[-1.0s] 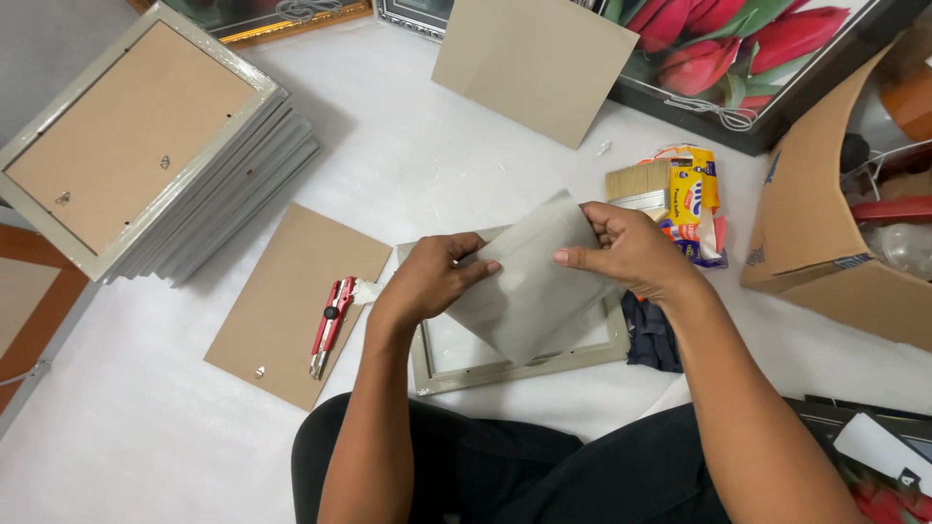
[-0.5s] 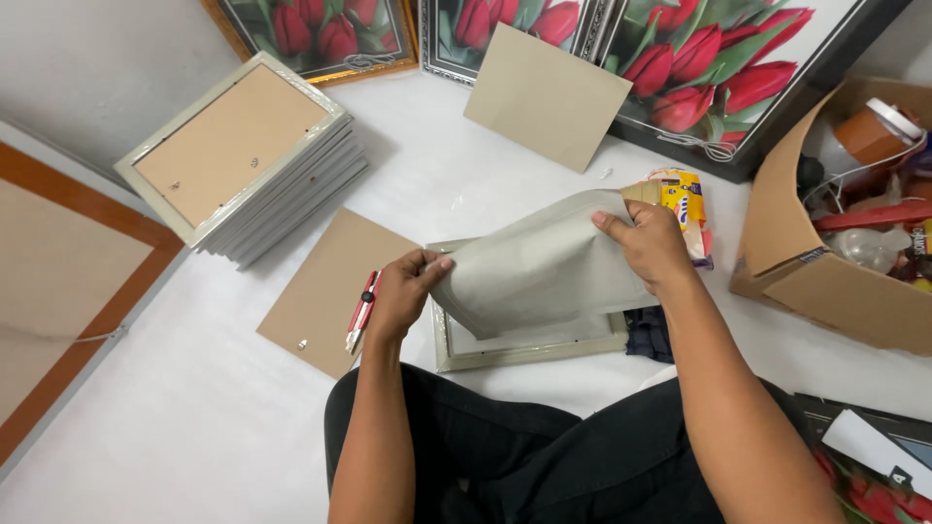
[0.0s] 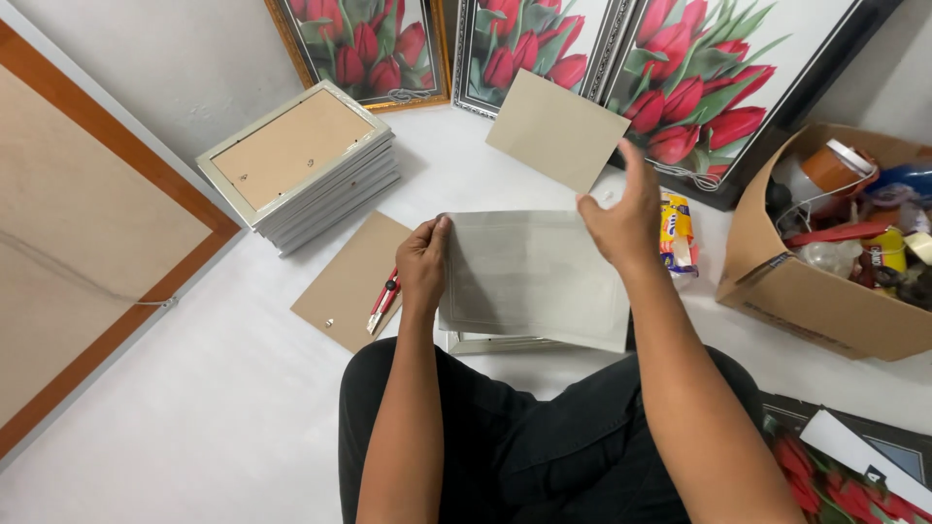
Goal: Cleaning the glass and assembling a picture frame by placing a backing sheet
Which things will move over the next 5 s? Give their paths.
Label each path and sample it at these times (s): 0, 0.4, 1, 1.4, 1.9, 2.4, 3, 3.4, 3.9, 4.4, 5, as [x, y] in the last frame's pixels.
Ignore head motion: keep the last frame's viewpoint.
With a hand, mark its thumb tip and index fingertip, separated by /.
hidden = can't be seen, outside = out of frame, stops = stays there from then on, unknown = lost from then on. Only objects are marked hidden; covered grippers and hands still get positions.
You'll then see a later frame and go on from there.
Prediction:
thin grey backing sheet: [533, 278] [526, 301] [523, 256] [510, 271] [514, 278] [513, 277] [516, 282] [508, 266] stops
grey-beige picture frame: [527, 313] [527, 313] [527, 313] [527, 313] [527, 313] [527, 313] [516, 288] [507, 267] stops
left hand: [444, 220]/[452, 222] [498, 243]/[499, 247] [484, 241]/[485, 247] [443, 275]/[439, 286] [500, 283]/[484, 253] [501, 300]/[483, 258] [458, 264]/[432, 254] [468, 260]/[455, 245] [474, 266]/[456, 247] [482, 277]/[465, 244] [480, 294]/[471, 249]
right hand: [583, 201]/[622, 143] [518, 252]/[511, 255] [540, 222]/[541, 220] [576, 239]/[581, 237] [548, 253]/[560, 237] [524, 269]/[540, 244] [557, 255]/[582, 242] [558, 260]/[563, 240] [557, 258]/[564, 234] [556, 259]/[565, 230] [530, 280]/[534, 250]

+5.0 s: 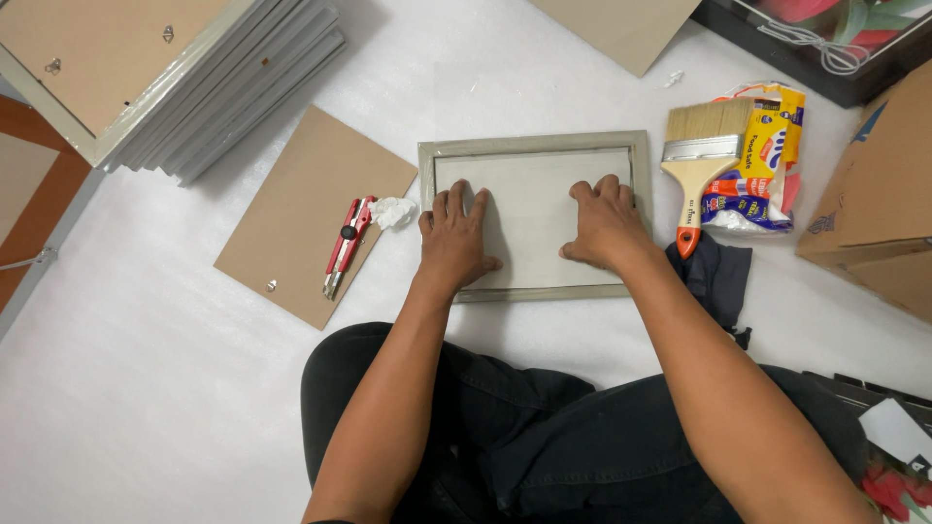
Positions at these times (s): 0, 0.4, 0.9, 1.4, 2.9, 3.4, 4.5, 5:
left hand: [496, 268]/[482, 194] [496, 270]/[482, 194] [510, 248]/[480, 190] [512, 251]/[481, 196] [513, 254]/[479, 191] [508, 251]/[479, 187] [516, 251]/[481, 188] [516, 253]/[478, 187]
right hand: [572, 251]/[580, 196] [571, 253]/[576, 188] [551, 245]/[575, 187] [553, 249]/[589, 177] [555, 251]/[593, 172] [516, 283]/[507, 287] [594, 276]/[594, 272] [577, 286]/[585, 285]

